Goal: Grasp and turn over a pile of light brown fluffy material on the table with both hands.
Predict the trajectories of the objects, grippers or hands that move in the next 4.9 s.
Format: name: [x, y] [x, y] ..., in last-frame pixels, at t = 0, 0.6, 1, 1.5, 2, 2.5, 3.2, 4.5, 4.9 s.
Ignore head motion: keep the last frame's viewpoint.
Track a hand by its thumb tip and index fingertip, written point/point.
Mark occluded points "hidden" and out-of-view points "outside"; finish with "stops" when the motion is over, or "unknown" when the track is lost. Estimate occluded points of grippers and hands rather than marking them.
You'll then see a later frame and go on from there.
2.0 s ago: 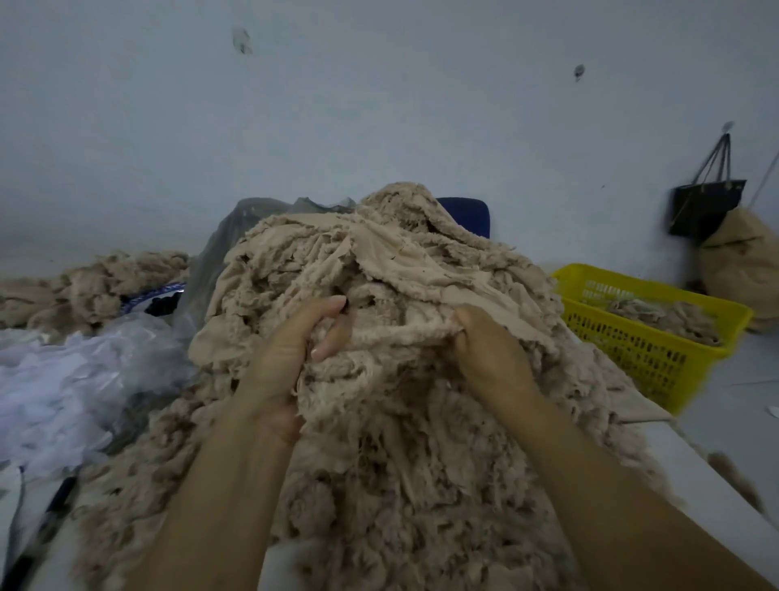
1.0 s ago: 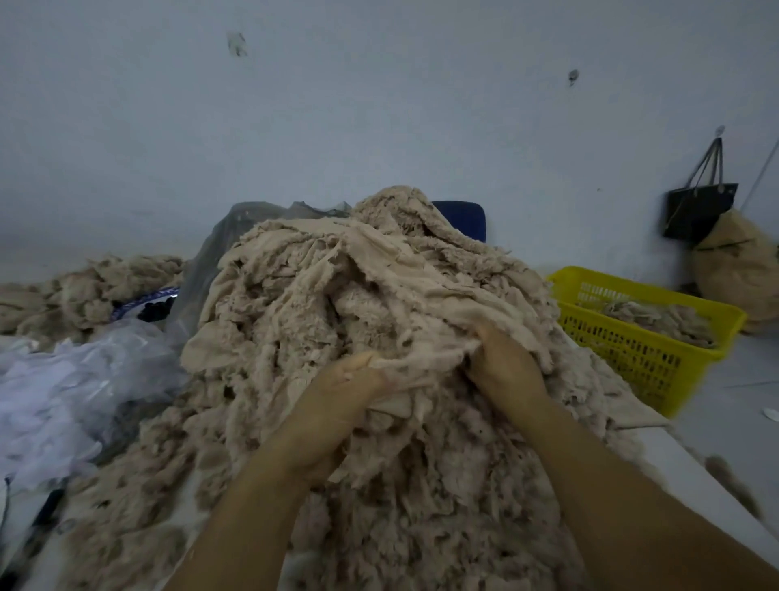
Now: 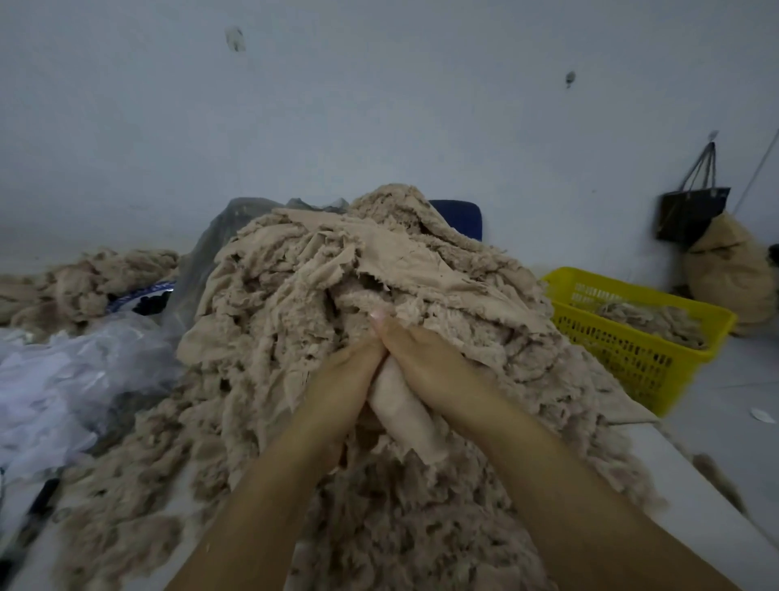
light brown fluffy fabric scrap: [402, 408] [357, 379] [342, 354] [429, 367] [421, 334] [425, 360] [414, 348] [358, 354] [355, 368]
left hand: [385, 327]/[411, 338] [338, 339]/[357, 344] [298, 296]/[336, 292] [410, 328]/[439, 341] [424, 337]/[431, 363] [389, 395]/[385, 405] [355, 316]/[370, 327] [292, 300]/[334, 302] [373, 339]/[385, 348]
right hand: [369, 311]/[357, 352] [491, 310]/[485, 343] [397, 360]/[404, 399] [424, 367]/[417, 381] [435, 333]/[411, 364] [475, 347]/[465, 339] [492, 344]/[487, 347] [438, 327]/[438, 348] [379, 337]/[375, 341]

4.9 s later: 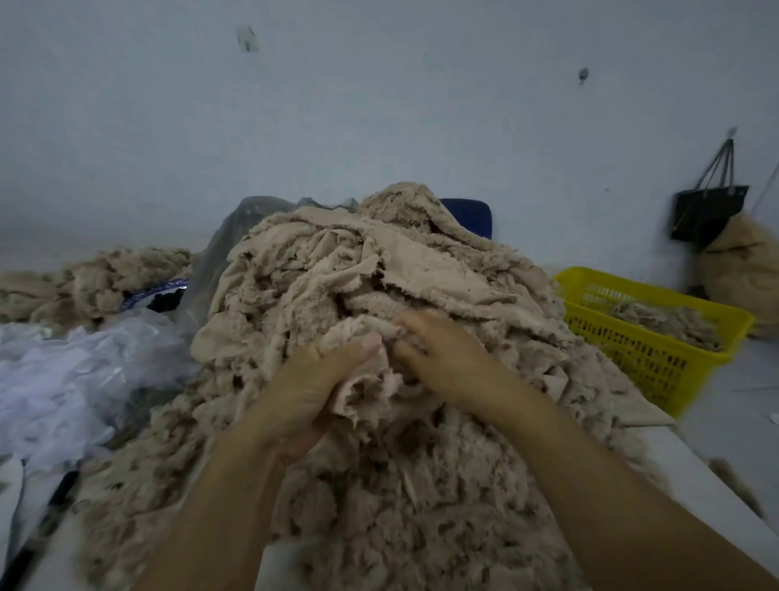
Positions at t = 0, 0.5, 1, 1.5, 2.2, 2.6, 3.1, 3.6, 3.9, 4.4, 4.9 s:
light brown fluffy fabric scrap: [368, 366] [421, 335] [365, 356] [356, 341] [364, 352] [336, 329] [397, 354] [358, 318] [394, 341] [399, 340] [278, 329]
left hand: [386, 337]/[398, 346] [421, 329]/[418, 302] [314, 278]/[334, 291] [282, 255]/[310, 251] [277, 276]/[302, 273] [264, 267]/[286, 262] [401, 318]/[405, 330] [342, 290]/[369, 309] [365, 284]/[383, 319] [359, 290]/[378, 324] [298, 297]/[351, 326]
right hand: [391, 335]/[386, 339] [419, 282]/[420, 311] [506, 336]/[499, 345] [412, 352]/[424, 387] [461, 327]/[450, 350] [413, 374]/[431, 384] [421, 344]/[431, 353] [428, 321]/[405, 324] [427, 305]/[407, 312] [451, 330]/[460, 362] [519, 327]/[521, 364]

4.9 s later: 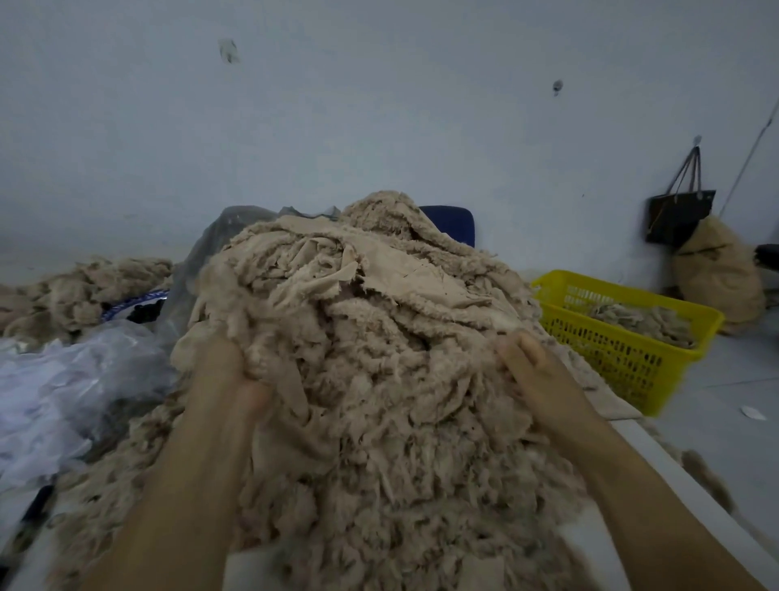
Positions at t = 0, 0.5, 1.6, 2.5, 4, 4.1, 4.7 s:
light brown fluffy fabric scrap: [256, 335] [361, 345] [398, 346] [671, 322] hidden hidden hidden
light brown fluffy fabric scrap: hidden hidden hidden [463, 381] [394, 365] [398, 367] [331, 350]
left hand: [276, 304]/[329, 331] [381, 327]/[405, 333] [376, 306]/[397, 319] [465, 390]/[451, 366] [384, 324]/[399, 350] [383, 328]/[396, 341] [285, 299]/[294, 306]
right hand: [488, 327]/[492, 363] [384, 335]/[398, 370] [426, 346]/[412, 346] [547, 305]/[515, 324] [407, 324]/[409, 358] [433, 320]/[421, 348] [406, 350]/[413, 366]

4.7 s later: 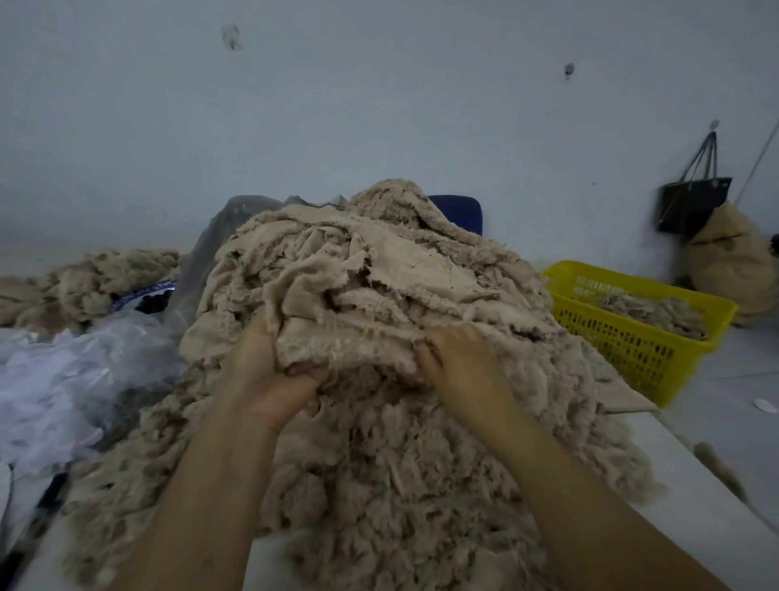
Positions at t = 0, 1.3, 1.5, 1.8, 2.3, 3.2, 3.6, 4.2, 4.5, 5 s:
light brown fluffy fabric scrap: [341, 341] [356, 341] [339, 334] [271, 320] [402, 335] [406, 333] [369, 348] [336, 333] [389, 322] [409, 343]
left hand: [293, 289]/[303, 296] [285, 272]/[316, 273] [311, 265]/[340, 270] [231, 286]/[265, 288] [385, 295]/[425, 313] [351, 287]/[370, 295] [275, 289]/[294, 300] [245, 291]/[258, 289] [382, 299]/[379, 273] [435, 346]/[433, 364]
right hand: [416, 341]/[423, 357] [480, 354]/[492, 358] [398, 312]/[400, 313] [434, 374]/[434, 390] [393, 347]/[391, 319] [455, 350]/[454, 334] [493, 365]/[483, 345] [474, 380]/[477, 357] [403, 288]/[381, 298] [428, 314]/[412, 327]

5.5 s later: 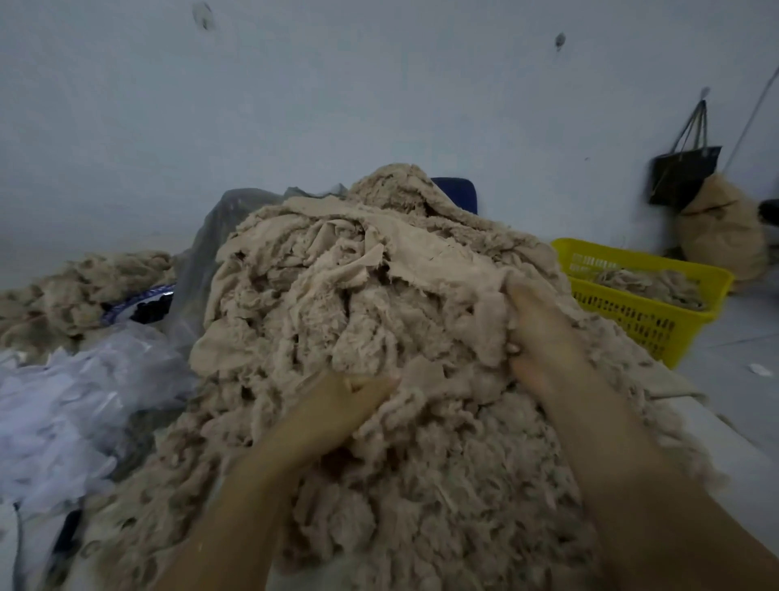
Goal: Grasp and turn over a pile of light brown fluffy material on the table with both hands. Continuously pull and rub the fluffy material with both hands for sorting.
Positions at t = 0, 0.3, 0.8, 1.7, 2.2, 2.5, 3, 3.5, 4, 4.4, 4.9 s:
light brown fluffy fabric scrap: [456, 347] [403, 333] [383, 327] [427, 326] [399, 313] [411, 326] [433, 315] [423, 322] [515, 324] [586, 304] [586, 311]
left hand: [403, 364]/[378, 419] [398, 288]/[415, 323] [378, 278]/[384, 291] [373, 277]/[414, 290] [403, 271]/[433, 277] [361, 266]/[373, 289] [392, 272]/[404, 284] [408, 281]/[424, 283] [520, 310]/[515, 310] [430, 300]/[418, 360] [510, 343]/[502, 392]
right hand: [503, 278]/[483, 283] [415, 292]/[413, 321] [427, 322]/[421, 332] [482, 313]/[471, 333] [422, 330]/[421, 331] [485, 309]/[474, 312] [487, 329]/[485, 339] [470, 304]/[452, 280] [512, 295]/[493, 297] [584, 289]/[570, 270] [586, 306]/[603, 290]

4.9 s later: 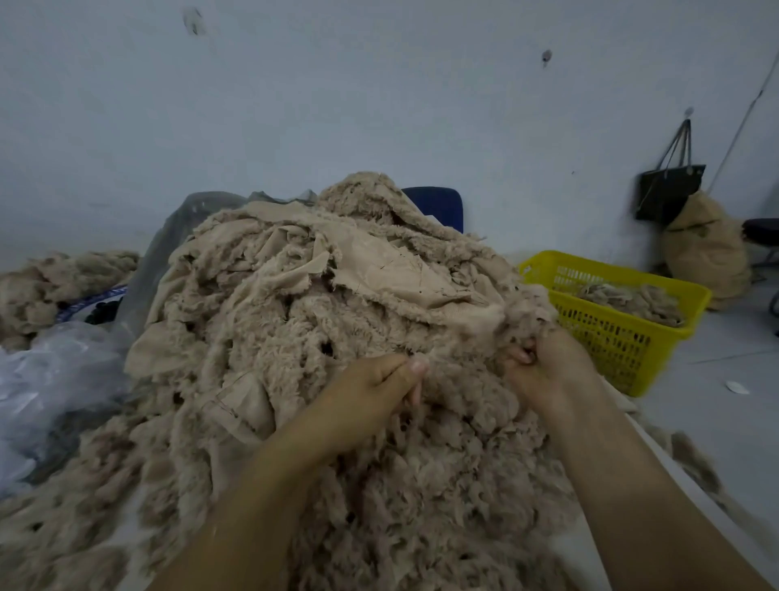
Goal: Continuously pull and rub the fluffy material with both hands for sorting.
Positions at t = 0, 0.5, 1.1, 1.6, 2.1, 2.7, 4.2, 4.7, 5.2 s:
light brown fluffy fabric scrap: [517, 323] [577, 279] hidden hidden hidden hidden hidden hidden hidden
light brown fluffy fabric scrap: hidden [454, 382] [383, 338] [377, 337] [375, 346] [439, 346] [672, 349] hidden hidden
light brown fluffy fabric strip: hidden hidden hidden hidden hidden hidden [437, 382] [381, 334] [430, 325]
left hand: [424, 353]/[415, 402] [460, 396]/[446, 369] [303, 293]/[320, 301] [305, 292]/[305, 329] [374, 286]/[397, 320] [434, 348]/[418, 389] [400, 385]/[382, 398] [365, 319]/[373, 336] [356, 360]/[356, 368]
right hand: [520, 318]/[531, 303] [579, 277]/[571, 271] [473, 329]/[461, 319] [465, 339]/[460, 339] [359, 342]/[366, 308] [458, 312]/[443, 306] [561, 294]/[505, 307] [402, 310]/[400, 348] [500, 283]/[488, 289]

